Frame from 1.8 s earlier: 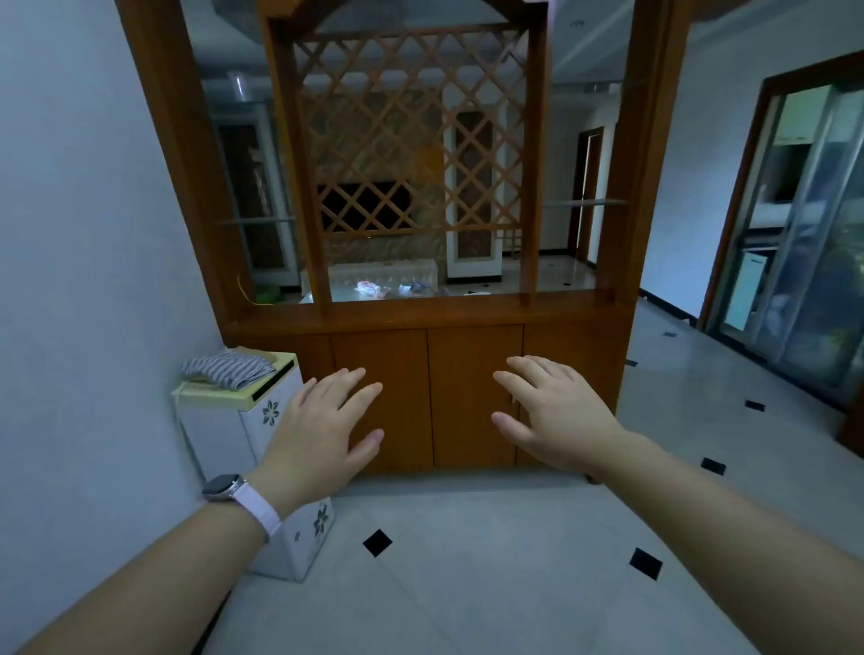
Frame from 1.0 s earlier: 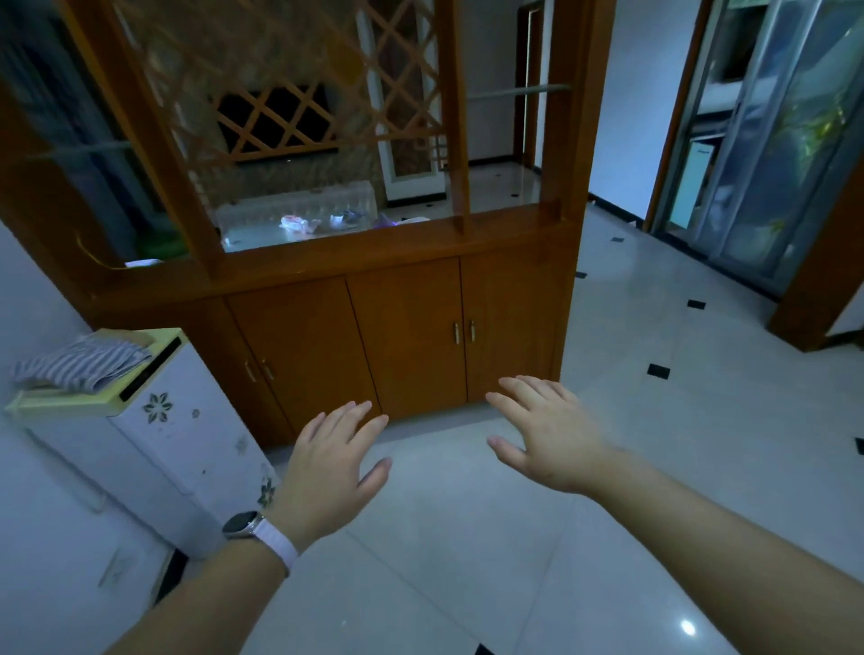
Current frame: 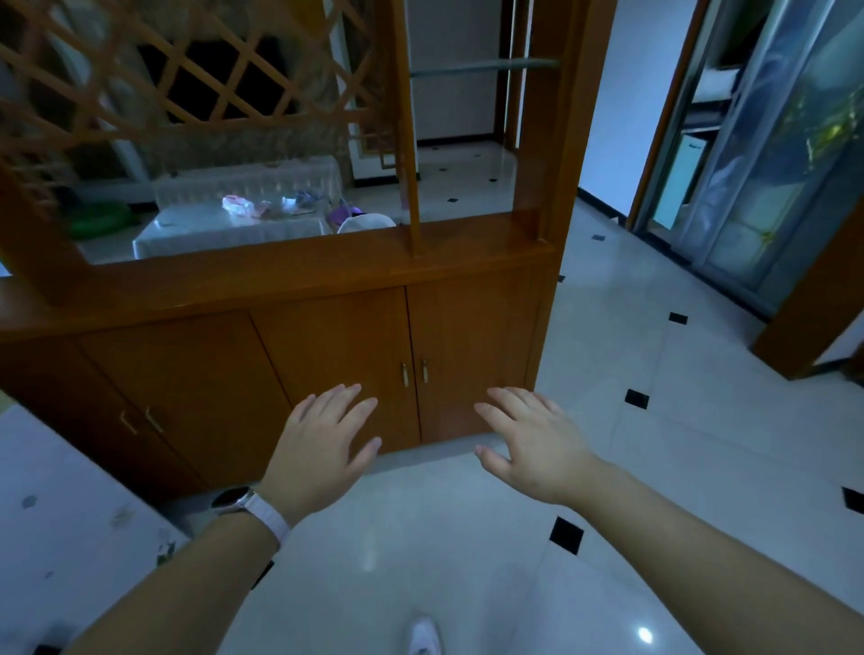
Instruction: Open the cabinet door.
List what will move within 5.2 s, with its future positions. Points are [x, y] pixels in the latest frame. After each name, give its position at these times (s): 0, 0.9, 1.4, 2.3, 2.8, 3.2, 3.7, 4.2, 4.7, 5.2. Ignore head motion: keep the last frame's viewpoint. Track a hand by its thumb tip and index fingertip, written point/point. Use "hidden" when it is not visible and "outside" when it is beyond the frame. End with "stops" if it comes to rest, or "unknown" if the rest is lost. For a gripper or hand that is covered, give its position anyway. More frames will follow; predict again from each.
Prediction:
brown wooden cabinet door: [346, 374] [346, 374] [346, 374] [339, 370] [337, 369] [347, 375] [341, 403] [315, 420] [313, 397] [310, 403]
brown wooden cabinet door: [473, 358] [473, 358] [473, 358] [483, 344] [478, 346] [475, 349] [508, 356] [543, 376] [533, 363] [535, 371]
left hand: [376, 439]/[369, 410] [381, 344]/[381, 336] [401, 349]/[395, 355] [411, 366]/[411, 370] [408, 369]/[411, 374] [407, 383]/[411, 388] [401, 431]/[395, 432] [384, 438]/[370, 446] [357, 398]/[328, 388] [325, 406]/[329, 399]
right hand: [478, 446]/[481, 409] [432, 327]/[438, 324] [438, 343]/[439, 339] [423, 367]/[422, 369] [425, 368]/[428, 373] [432, 379]/[435, 387] [455, 412]/[457, 415] [474, 425]/[486, 425] [490, 387]/[509, 369] [523, 381]/[510, 365]

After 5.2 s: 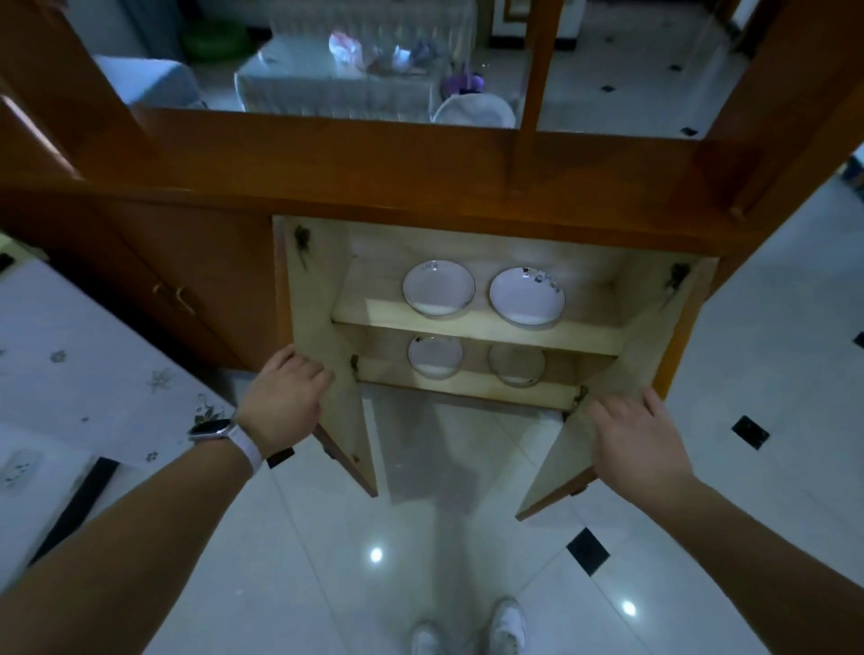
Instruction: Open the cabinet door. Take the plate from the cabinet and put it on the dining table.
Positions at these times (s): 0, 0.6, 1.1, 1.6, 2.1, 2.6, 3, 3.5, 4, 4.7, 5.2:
brown wooden cabinet door: [321, 354] [279, 354] [265, 350] [257, 349] stops
brown wooden cabinet door: [628, 385] [652, 403] [702, 413] [692, 441] stops
white "Life" plate with small cartoon cats: [439, 289] [439, 289] [439, 289] [439, 289] [439, 289] [439, 289] [439, 289] [439, 289] [436, 286] [437, 289] [451, 310]
left hand: [306, 401]/[319, 386] [278, 418]/[273, 382] [296, 410]/[288, 370] [365, 371]/[352, 359] [433, 333]/[422, 320] [421, 334]/[414, 325] [397, 317]/[394, 318] [407, 319]/[400, 314] [412, 297]/[408, 300] [404, 294]/[407, 293] [418, 316]/[421, 304]
right hand: [604, 457]/[594, 423] [654, 459]/[660, 433] [659, 456]/[670, 427] [597, 383]/[604, 373] [546, 332]/[549, 329] [497, 322]/[497, 313] [448, 305]/[459, 305] [452, 315]/[464, 313] [455, 305]/[457, 307] [460, 310]/[460, 296] [479, 327]/[480, 319]

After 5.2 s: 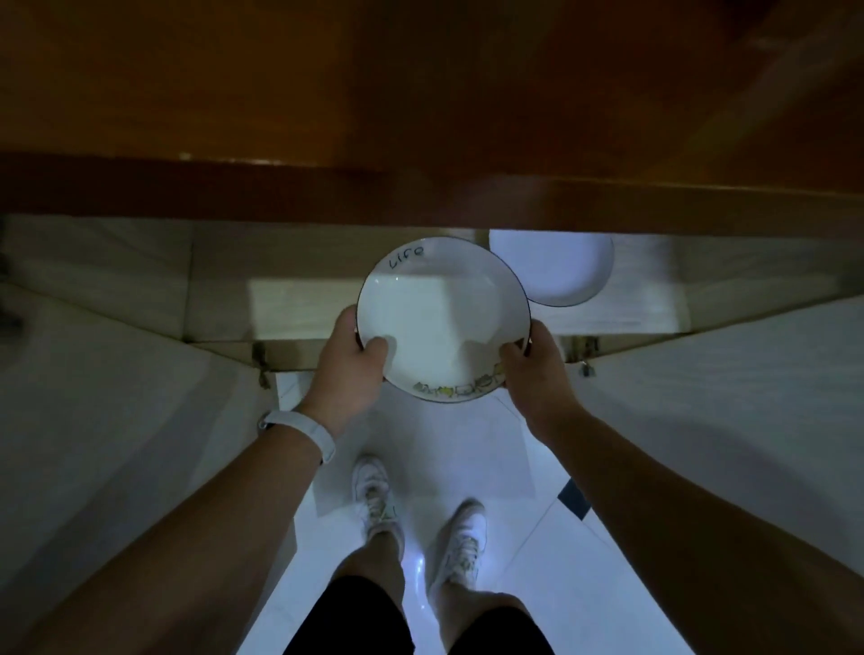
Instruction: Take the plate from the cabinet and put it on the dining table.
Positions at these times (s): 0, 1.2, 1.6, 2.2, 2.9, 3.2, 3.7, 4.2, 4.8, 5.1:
white "Life" plate with small cartoon cats: [443, 319] outside hidden hidden hidden hidden hidden hidden hidden hidden
left hand: [378, 340]/[379, 309] outside unknown
right hand: [506, 354]/[501, 330] outside unknown

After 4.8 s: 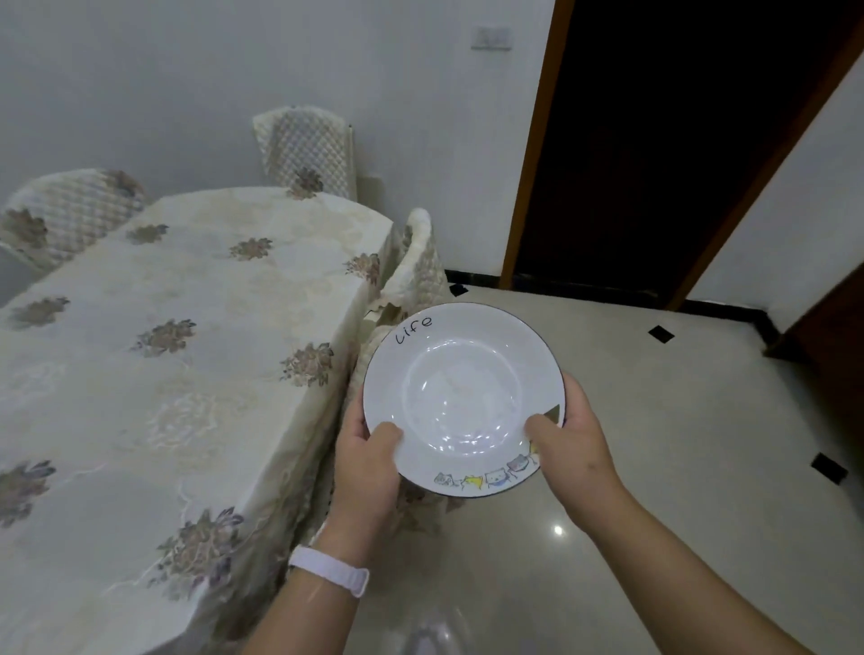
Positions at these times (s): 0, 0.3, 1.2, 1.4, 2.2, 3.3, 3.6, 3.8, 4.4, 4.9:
white "Life" plate with small cartoon cats: [463, 400] [462, 337] [501, 203] [476, 202] [356, 190] [316, 267] stops
left hand: [398, 432]/[395, 373] [409, 359]/[410, 309] [467, 217]/[462, 187] [442, 221]/[441, 189] [337, 208]/[324, 186] [314, 288]/[297, 287] [312, 288]/[302, 292] [312, 286]/[303, 292] [292, 240]/[276, 251] [294, 225]/[274, 234]
right hand: [531, 425]/[525, 366] [520, 362]/[519, 310] [537, 219]/[536, 186] [511, 215]/[505, 185] [389, 195]/[375, 177] [339, 255]/[325, 251] [338, 255]/[326, 251] [338, 255]/[327, 252] [327, 219]/[316, 218] [315, 199]/[303, 206]

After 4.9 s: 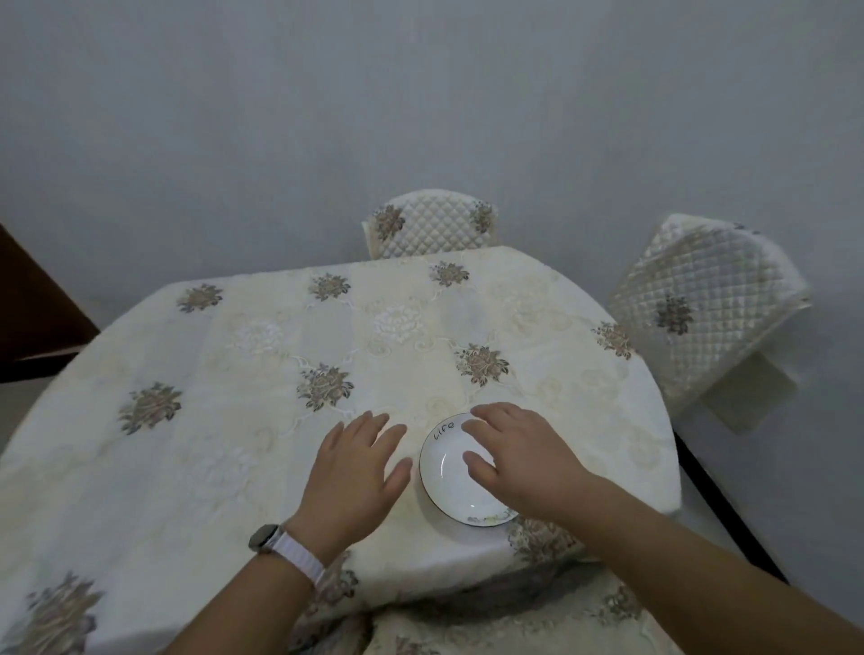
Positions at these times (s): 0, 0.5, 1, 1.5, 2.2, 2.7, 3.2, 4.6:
left hand: [405, 459]/[398, 433] [368, 535]/[346, 500] outside unknown
right hand: [469, 453]/[469, 432] [432, 501]/[423, 477] outside unknown

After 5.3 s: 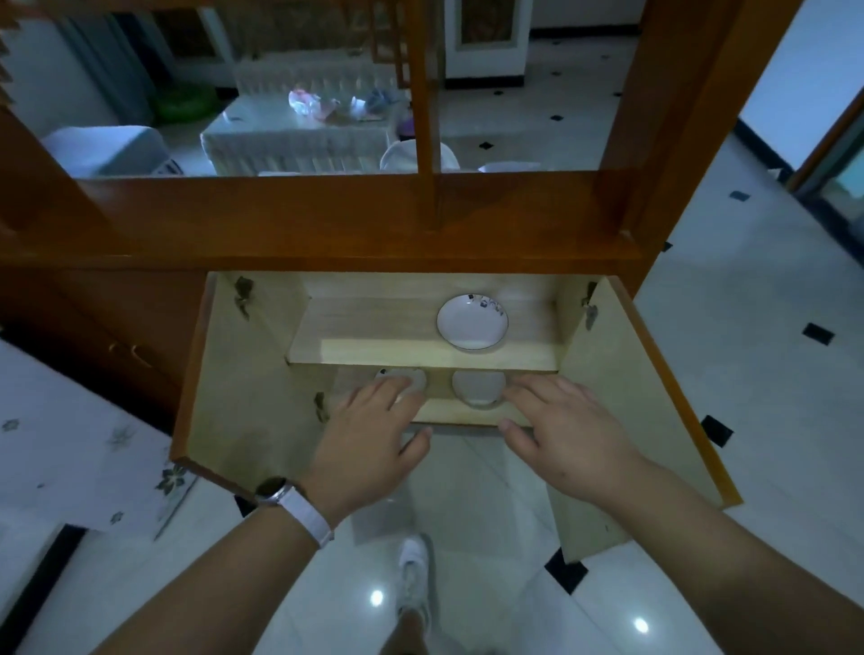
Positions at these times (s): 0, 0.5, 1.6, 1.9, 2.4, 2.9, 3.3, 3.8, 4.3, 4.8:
white "Life" plate with colorful cartoon figures: [473, 321] [473, 321] [473, 321] [474, 322] [473, 322] [473, 333] [459, 357] [467, 349] [568, 347] outside
left hand: [423, 430]/[418, 405] [403, 322]/[407, 305] [439, 335]/[436, 329] [444, 326]/[433, 321] [444, 321]/[443, 320] [440, 332]/[445, 326] [422, 357]/[428, 345] [424, 345]/[433, 323] [511, 327]/[531, 298] outside
right hand: [506, 423]/[506, 400] [470, 305]/[480, 291] [496, 339]/[504, 333] [500, 327]/[508, 329] [497, 329]/[501, 327] [504, 338]/[507, 336] [493, 364]/[492, 357] [514, 369]/[510, 349] [623, 394]/[626, 359] outside

